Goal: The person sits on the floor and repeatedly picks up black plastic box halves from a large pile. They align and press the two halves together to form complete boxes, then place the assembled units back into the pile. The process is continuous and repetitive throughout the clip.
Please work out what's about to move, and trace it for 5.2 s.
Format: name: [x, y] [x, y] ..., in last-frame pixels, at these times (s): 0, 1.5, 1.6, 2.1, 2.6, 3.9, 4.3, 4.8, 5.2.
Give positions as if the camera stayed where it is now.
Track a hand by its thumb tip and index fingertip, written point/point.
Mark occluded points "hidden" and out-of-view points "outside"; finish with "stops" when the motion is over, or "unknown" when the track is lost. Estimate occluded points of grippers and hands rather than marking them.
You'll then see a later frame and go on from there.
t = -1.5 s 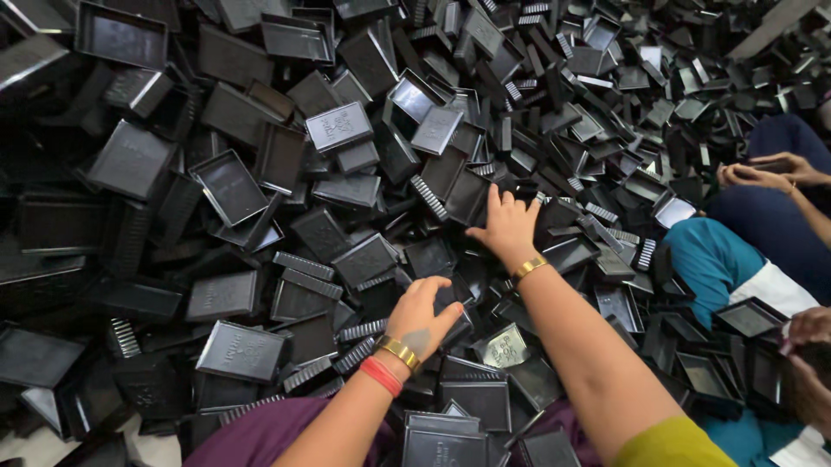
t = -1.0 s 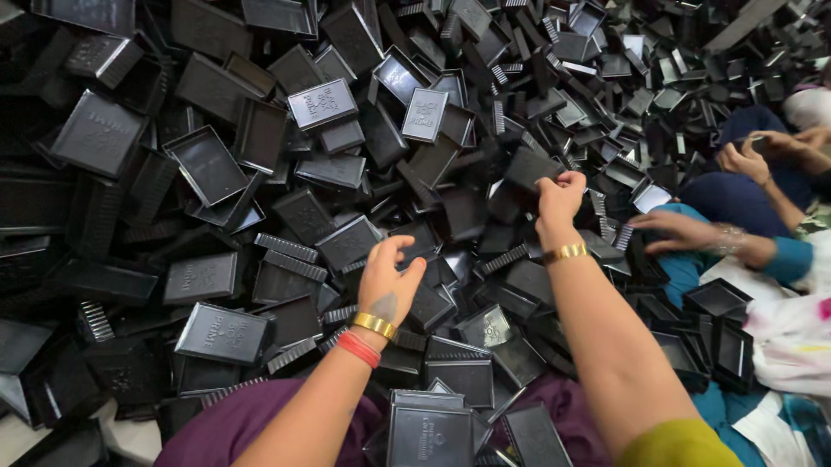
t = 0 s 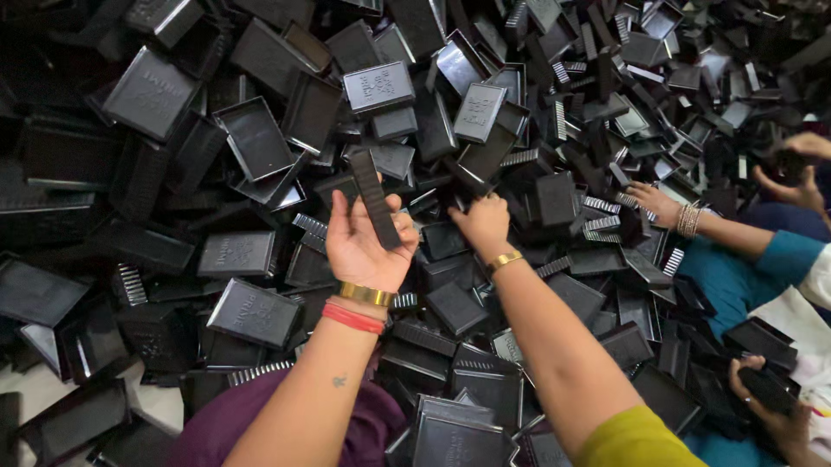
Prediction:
black ribbed box half: [374, 198] [469, 261] [492, 283] [495, 290] [554, 343] [509, 339] [501, 339] [489, 324] [479, 323]
black plastic box half: hidden [582, 247] [532, 272] [507, 288] [561, 342] [521, 343] [511, 338] [494, 320] [484, 319]
left hand: [336, 196]/[371, 182] [453, 255]/[445, 211] [466, 272]/[465, 223] [480, 286]/[479, 237] [543, 389]/[536, 319] [513, 351]/[505, 293] [509, 353]/[490, 287] [476, 304]/[475, 287] [454, 290]/[461, 298]
right hand: [444, 206]/[474, 190] [580, 267]/[592, 230] [551, 297]/[539, 266] [520, 314]/[512, 283] [629, 305]/[562, 297] [517, 320]/[506, 296] [526, 311]/[517, 292] [491, 353]/[486, 308] [489, 350]/[489, 311]

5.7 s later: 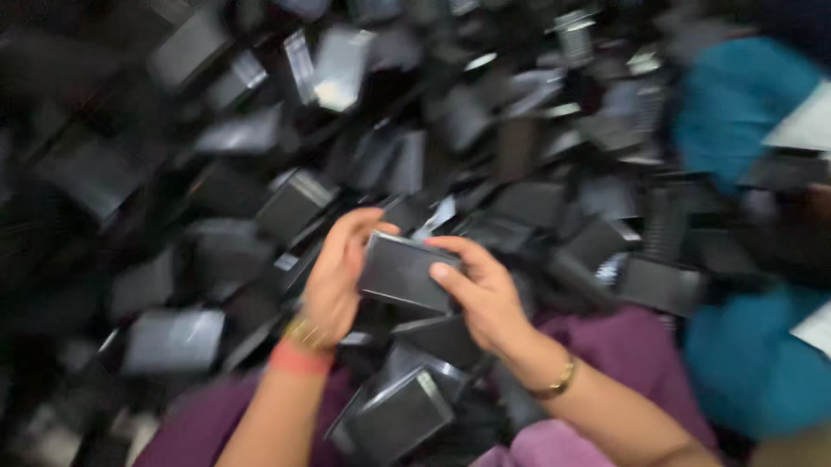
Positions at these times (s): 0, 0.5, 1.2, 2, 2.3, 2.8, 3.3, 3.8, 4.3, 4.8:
black ribbed box half: [408, 272] [422, 279] [426, 283] [481, 292] [410, 426] hidden hidden hidden hidden hidden
black plastic box half: [410, 269] [428, 276] [432, 279] [485, 292] [410, 426] hidden hidden hidden hidden hidden
black ribbed box half: hidden hidden hidden [459, 269] [459, 269] [459, 269] [506, 202] [484, 195] [424, 240] [408, 285]
black plastic box tray: [370, 155] [370, 155] [370, 155] [370, 155] [370, 155] [370, 155] [370, 155] [418, 155] [408, 240] [404, 290]
left hand: [351, 249]/[379, 217] [393, 292]/[392, 237] [418, 291]/[407, 235] [489, 318]/[475, 272] [413, 335]/[439, 282] [352, 237]/[335, 231] [404, 190]/[399, 189] [436, 176]/[404, 166] [416, 232]/[399, 211] [357, 207]/[379, 253]
right hand: [436, 265]/[430, 238] [428, 301]/[430, 238] [436, 328]/[418, 254] [539, 219]/[502, 252] [564, 173]/[527, 197] [439, 258]/[442, 222] [508, 193]/[498, 190] [498, 194]/[483, 173] [424, 278]/[426, 214] [416, 313]/[409, 276]

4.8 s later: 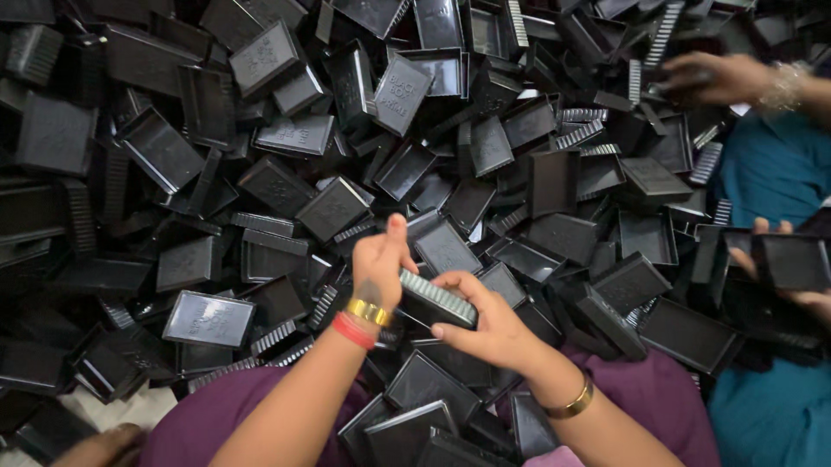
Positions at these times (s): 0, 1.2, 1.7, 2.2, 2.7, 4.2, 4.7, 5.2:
black ribbed box half: [435, 301] [510, 386] [510, 386] [510, 386] [510, 386] [510, 386] hidden hidden
black plastic box tray: [431, 306] [510, 386] [510, 386] [510, 386] [510, 386] [510, 386] hidden hidden
black ribbed box half: hidden hidden hidden [496, 241] [490, 237] [509, 364] stops
black embossed box half: hidden hidden hidden hidden [421, 158] [509, 364] stops
left hand: [394, 219]/[408, 266] [442, 199]/[435, 195] [446, 215]/[439, 212] [487, 291]/[482, 288] [420, 182]/[411, 160] [492, 285]/[483, 274] [507, 216]/[500, 217] [483, 235]/[476, 236]
right hand: [438, 330]/[436, 292] [468, 331]/[460, 290] [461, 300]/[454, 277] [494, 254]/[500, 205] [496, 237]/[494, 207] [591, 209]/[572, 212] [517, 243]/[526, 212] [564, 239]/[531, 193]

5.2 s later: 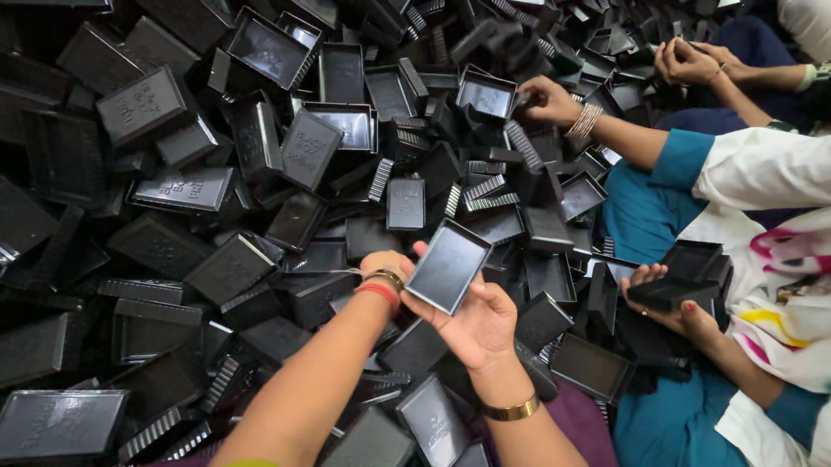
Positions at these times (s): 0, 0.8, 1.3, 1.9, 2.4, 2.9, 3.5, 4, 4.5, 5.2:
glossy black box tray: [448, 266] [456, 273] [427, 283] [430, 279] [436, 278] [428, 280] [391, 293] [380, 314] [396, 445] [396, 445]
black embossed box half: hidden hidden hidden hidden hidden [373, 227] [374, 299] [370, 315] [396, 445] [396, 445]
black ribbed box half: hidden hidden hidden hidden hidden hidden hidden hidden [426, 340] [447, 273]
left hand: [406, 276]/[400, 278] [400, 270]/[393, 263] [270, 264]/[247, 270] [258, 251]/[232, 211] [327, 265]/[331, 252] [377, 236]/[378, 217] [403, 314]/[369, 259] [389, 312]/[345, 263] [396, 346]/[396, 340] [392, 283]/[381, 283]
right hand: [476, 286]/[444, 240] [476, 261]/[444, 247] [442, 258]/[428, 249] [444, 268]/[431, 251] [453, 263]/[441, 255] [429, 269]/[426, 241] [412, 293]/[400, 263] [378, 360]/[388, 283] [505, 250]/[471, 254] [457, 290]/[451, 235]

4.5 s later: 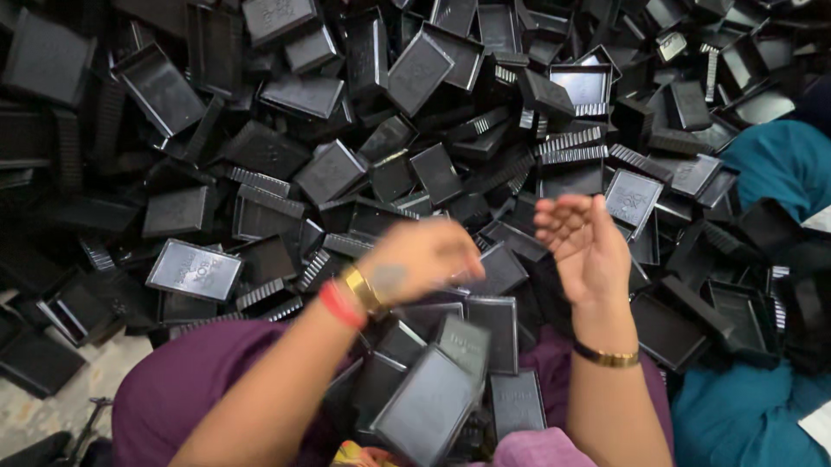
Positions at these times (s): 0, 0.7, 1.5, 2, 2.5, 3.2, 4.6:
black ribbed box half: [499, 270] [529, 211] [439, 231] [552, 393] [487, 399] [487, 399] hidden
black plastic box half: hidden hidden [426, 232] [552, 393] [487, 399] [487, 399] hidden
black plastic box tray: [386, 140] [386, 140] [386, 140] [389, 142] [405, 155] [504, 218] hidden
left hand: [470, 268]/[469, 266] [469, 217]/[456, 217] [460, 249]/[443, 190] [366, 183]/[379, 168] [388, 172]/[379, 154] [441, 197]/[416, 165] [447, 178]/[424, 149]
right hand: [593, 200]/[554, 201] [538, 227]/[538, 175] [463, 270]/[448, 230] [532, 346]/[495, 347] [471, 259]/[482, 198] [529, 211]/[495, 198] [517, 216]/[504, 209]

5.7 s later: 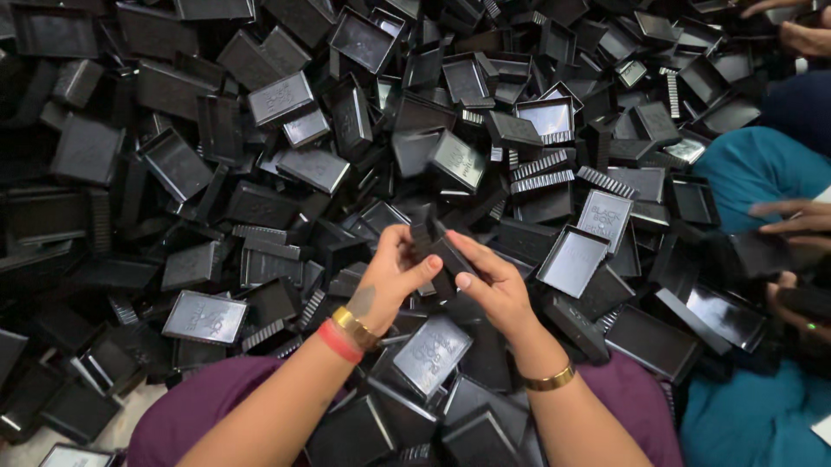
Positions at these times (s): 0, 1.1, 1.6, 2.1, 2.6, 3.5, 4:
black ribbed box tray: hidden hidden [497, 264] [527, 227] [520, 236] [521, 229] [480, 233]
left hand: [436, 260]/[422, 232] [477, 294]/[472, 250] [467, 266]/[476, 242] [389, 205]/[368, 170] [380, 177]/[375, 162] [309, 276]/[304, 216] [274, 242]/[237, 230]
right hand: [457, 278]/[452, 237] [614, 218]/[580, 228] [478, 284]/[487, 216] [535, 228]/[513, 210] [524, 238]/[508, 224] [531, 217]/[512, 216] [501, 222]/[466, 228]

